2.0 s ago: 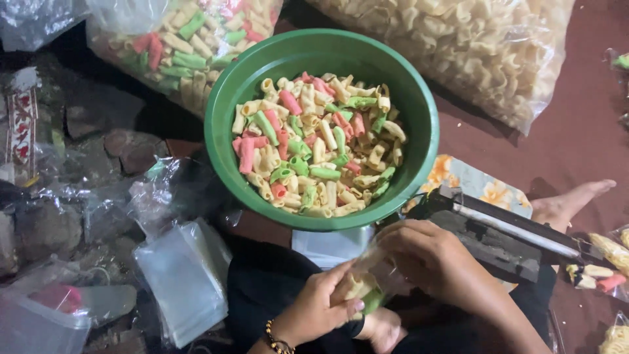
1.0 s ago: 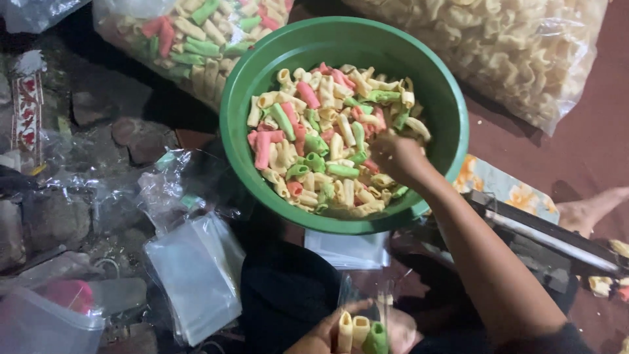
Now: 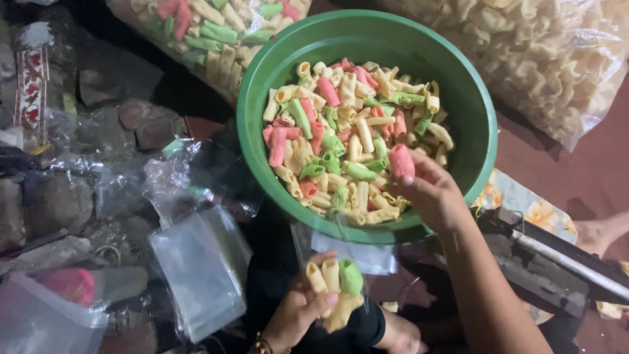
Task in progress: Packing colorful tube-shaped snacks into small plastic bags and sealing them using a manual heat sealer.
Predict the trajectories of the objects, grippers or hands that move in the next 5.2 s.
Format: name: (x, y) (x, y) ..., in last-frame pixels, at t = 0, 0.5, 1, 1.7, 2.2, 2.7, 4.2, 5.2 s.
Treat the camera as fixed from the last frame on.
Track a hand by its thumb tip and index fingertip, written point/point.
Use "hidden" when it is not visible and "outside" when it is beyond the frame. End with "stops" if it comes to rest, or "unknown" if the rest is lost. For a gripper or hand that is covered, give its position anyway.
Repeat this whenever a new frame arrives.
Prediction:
small clear plastic bag: (329, 275) (360, 275) (382, 294) (415, 302) (483, 315) (486, 321) (501, 281) (500, 336)
pink tube snack: (402, 163) (399, 262) (405, 284) (419, 302) (466, 326) (481, 330) (505, 278) (490, 334)
left hand: (333, 299)/(335, 253) (364, 291)/(366, 238) (394, 319)/(392, 258) (431, 318)/(432, 266) (475, 313)/(482, 304) (469, 294)/(482, 287) (502, 235)/(501, 236) outside/(531, 284)
right hand: (408, 181)/(400, 153) (425, 253)/(396, 256) (421, 266)/(398, 257) (461, 278)/(451, 268) (516, 315)/(516, 310) (541, 335)/(539, 318) (559, 261)/(555, 263) outside/(482, 319)

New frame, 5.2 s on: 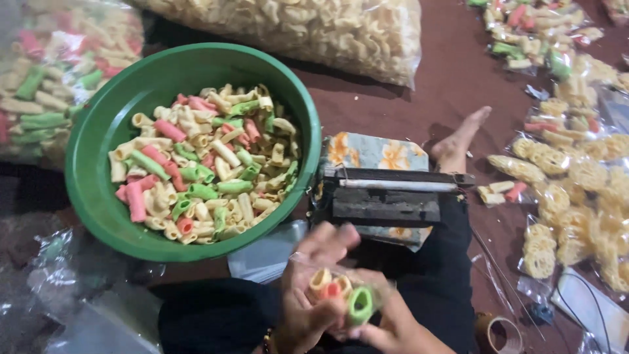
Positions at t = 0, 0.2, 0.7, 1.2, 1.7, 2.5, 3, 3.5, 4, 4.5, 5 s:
small clear plastic bag: (339, 291) (346, 303) (576, 138) hidden hidden hidden hidden hidden hidden hidden hidden
small clear plastic bag: hidden hidden hidden (300, 245) (314, 271) (237, 296) (166, 334) (217, 340) (226, 333) (212, 331) (241, 293)
pink tube snack: (331, 293) (346, 317) (586, 133) hidden hidden hidden hidden hidden hidden hidden hidden
handful of cream and pink tube snacks: hidden hidden hidden hidden hidden hidden hidden hidden (235, 184) (216, 158) (249, 265)
green tube snack: hidden hidden hidden hidden hidden hidden hidden hidden hidden (235, 187) (270, 236)
left hand: (335, 298)/(323, 239) (349, 298)/(343, 279) (319, 275)/(311, 263) (306, 262)/(301, 252) (282, 280)/(307, 263) (230, 320)/(232, 318) outside (203, 348)/(202, 329) (198, 340)/(199, 330) (172, 328)/(176, 325) (255, 285)/(247, 255)
right hand: (351, 331)/(350, 279) (355, 320)/(351, 286) (547, 231)/(544, 226) (418, 272)/(404, 259) (342, 275)/(345, 279) (258, 263)/(245, 275) (239, 182)/(237, 155) (238, 198)/(239, 175) (238, 202)/(245, 184) (217, 175)/(215, 170) (266, 284)/(245, 264)

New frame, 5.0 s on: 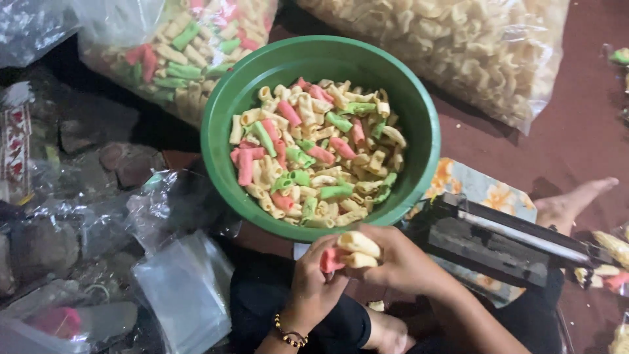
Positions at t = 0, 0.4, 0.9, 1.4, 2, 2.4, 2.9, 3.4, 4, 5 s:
small clear plastic bag: (329, 275) (348, 275) (359, 264) (366, 259) (353, 267) (356, 274) (369, 284) (341, 327) (307, 302) (327, 275)
handful of cream and pink tube snacks: (350, 252) (382, 247) (357, 256) (370, 262) (348, 262) (353, 271) (345, 311) outside (311, 328) (321, 296)
green tube snack: (363, 231) (403, 302) hidden hidden (399, 261) (387, 265) (362, 273) (343, 332) (310, 296) (323, 272)
left hand: (342, 272)/(343, 241) (342, 267)/(348, 248) (355, 270)/(358, 238) (359, 277)/(364, 243) (338, 272)/(345, 247) (342, 283)/(353, 252) (362, 291)/(377, 260) outside/(347, 339) (308, 336)/(318, 287) (333, 307)/(325, 271)
right hand: (363, 275)/(346, 249) (387, 273)/(371, 241) (387, 263)/(383, 250) (374, 279)/(375, 237) (395, 285)/(398, 277) (395, 276)/(393, 269) (374, 316)/(373, 285) (352, 256)/(344, 255) (355, 205)/(362, 202) (373, 249)/(353, 222)

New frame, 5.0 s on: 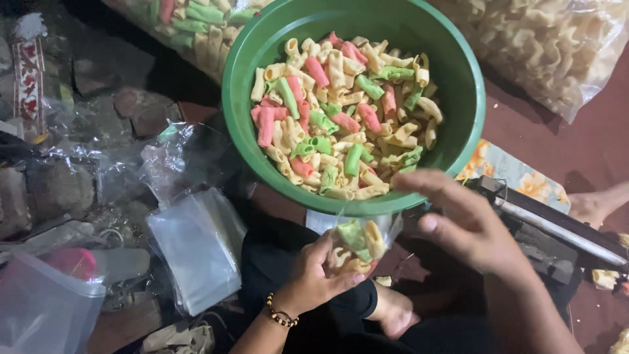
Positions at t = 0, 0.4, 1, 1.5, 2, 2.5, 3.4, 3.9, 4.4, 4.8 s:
small clear plastic bag: (359, 244) (400, 269) (462, 296) (514, 283) (498, 262) (498, 263) (522, 310) (495, 304) hidden hidden
handful of cream and pink tube snacks: (350, 264) (390, 293) (450, 306) (470, 291) (484, 280) (485, 281) (504, 328) (478, 321) hidden hidden
green tube snack: (354, 240) (394, 264) (446, 287) (499, 274) (492, 247) (494, 248) (510, 302) (477, 294) hidden hidden
cream tube snack: (374, 239) (417, 270) (478, 297) (527, 284) (517, 250) (518, 250) (543, 308) (509, 300) hidden hidden
left hand: (362, 276)/(356, 240) (393, 262)/(396, 238) (434, 270)/(445, 259) (494, 265)/(499, 264) (493, 209)/(492, 212) (495, 211)/(491, 211) (525, 283)/(530, 280) (496, 273)/(500, 271) outside (408, 268)/(398, 250)
right hand: (419, 223)/(399, 191) (448, 257)/(438, 259) (514, 305)/(511, 292) (543, 298)/(538, 286) (559, 240)/(554, 242) (556, 238)/(552, 240) (570, 296)/(566, 293) (577, 299)/(563, 300) outside outside

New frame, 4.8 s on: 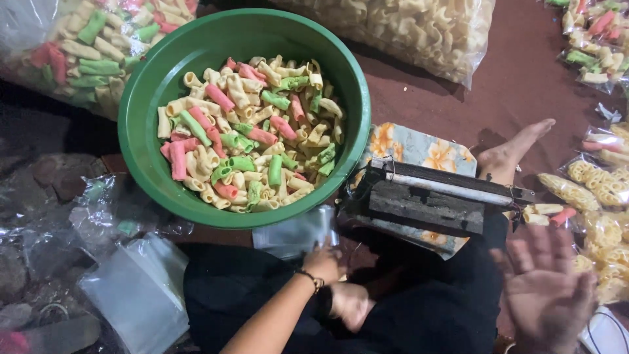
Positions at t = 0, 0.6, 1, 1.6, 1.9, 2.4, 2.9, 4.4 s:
small clear plastic bag: hidden (339, 244) (345, 270) (346, 268) (321, 278) (282, 260) (255, 240) (246, 289)
small clear plastic bag: hidden hidden hidden (388, 308) (325, 302) (320, 303) stops
left hand: (349, 266)/(340, 251) (328, 250)/(335, 240) (341, 290)/(340, 246) (276, 259)/(278, 228) (299, 286)/(300, 274) (266, 292)/(264, 275) (232, 299)/(223, 277) (209, 309)/(207, 283)
right hand: (588, 270)/(558, 229) (418, 278)/(412, 259) (365, 294)/(367, 296) (378, 284)/(371, 280) (337, 302)/(335, 261) (315, 235)/(311, 239) (264, 218)/(262, 224) (308, 152)/(304, 142)

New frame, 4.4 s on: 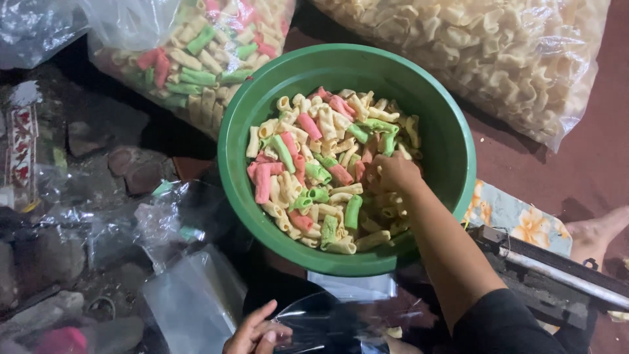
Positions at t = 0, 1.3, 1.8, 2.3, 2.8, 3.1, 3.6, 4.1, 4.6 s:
small clear plastic bag: (310, 320) (342, 205) (342, 192) (345, 192) (361, 209) (370, 218) (372, 213) (370, 215) (366, 220)
handful of cream, pink and green tube snacks: (381, 157) (385, 194) (381, 191) (388, 188) (404, 173) (408, 173) (398, 181) (391, 192) (373, 214)
left hand: (271, 335)/(271, 306) (349, 206)/(349, 203) (354, 225)/(359, 193) (356, 224)/(354, 193) (357, 226)/(358, 194) (365, 233)/(370, 203) (358, 226)/(363, 189) (361, 230)/(363, 188) (355, 228)/(357, 186)
right hand: (379, 183)/(376, 171) (393, 212)/(376, 189) (373, 225)/(362, 200) (390, 213)/(376, 183) (397, 192)/(395, 153) (399, 180)/(409, 142) (403, 185)/(393, 161) (410, 204)/(402, 177) (398, 221)/(385, 197)

